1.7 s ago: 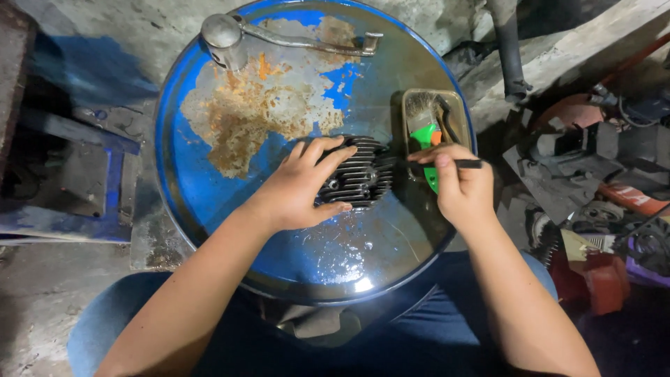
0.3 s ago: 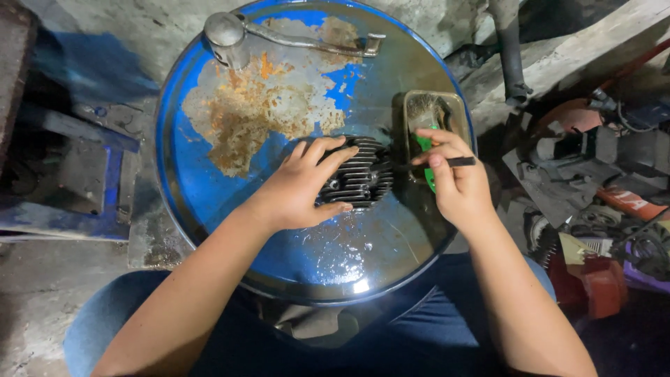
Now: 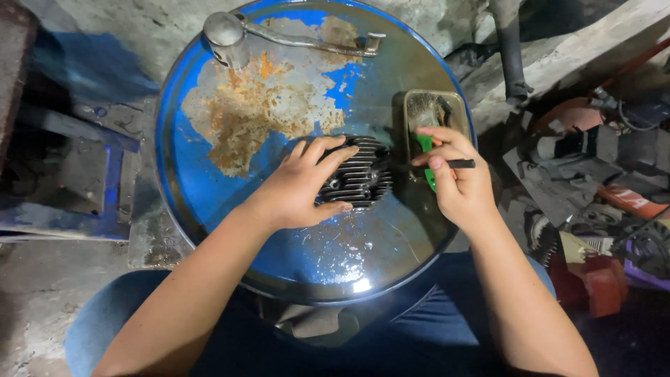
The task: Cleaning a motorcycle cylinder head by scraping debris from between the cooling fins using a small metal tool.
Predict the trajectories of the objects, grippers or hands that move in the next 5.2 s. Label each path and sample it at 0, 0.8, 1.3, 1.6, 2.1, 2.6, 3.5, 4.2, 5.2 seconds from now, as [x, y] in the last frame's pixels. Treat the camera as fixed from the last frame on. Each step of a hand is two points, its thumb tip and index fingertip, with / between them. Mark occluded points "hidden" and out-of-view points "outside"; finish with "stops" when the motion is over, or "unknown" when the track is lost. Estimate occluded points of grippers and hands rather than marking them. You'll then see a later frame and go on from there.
thin dark metal scraping tool: [425, 167] [424, 166] [424, 165] [431, 163] [432, 162] [432, 160] [423, 165] [435, 162] [445, 155]
right hand: [437, 152]/[419, 163] [437, 152]/[417, 165] [437, 152]/[418, 165] [448, 150]/[422, 165] [447, 150]/[424, 165] [446, 147]/[421, 162] [437, 154]/[417, 168] [454, 148]/[425, 162] [464, 142]/[436, 156]

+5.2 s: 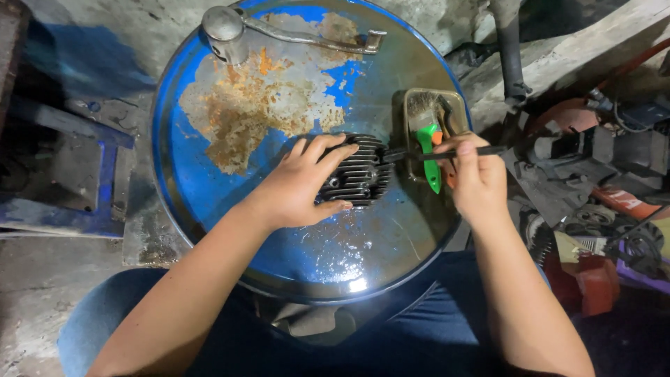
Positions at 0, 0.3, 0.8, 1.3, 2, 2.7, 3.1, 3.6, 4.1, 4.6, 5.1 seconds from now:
thin dark metal scraping tool: [446, 154] [442, 148] [445, 147] [439, 148] [437, 150] [436, 150] [436, 149] [432, 153] [426, 160] [418, 164] [422, 160]
right hand: [466, 142]/[437, 155] [463, 139]/[434, 152] [467, 134]/[437, 146] [457, 131]/[433, 143] [453, 135]/[429, 149] [447, 138]/[424, 150] [450, 136]/[427, 149] [446, 139]/[426, 151] [437, 153]/[420, 157] [420, 160]/[405, 162] [428, 151]/[414, 158]

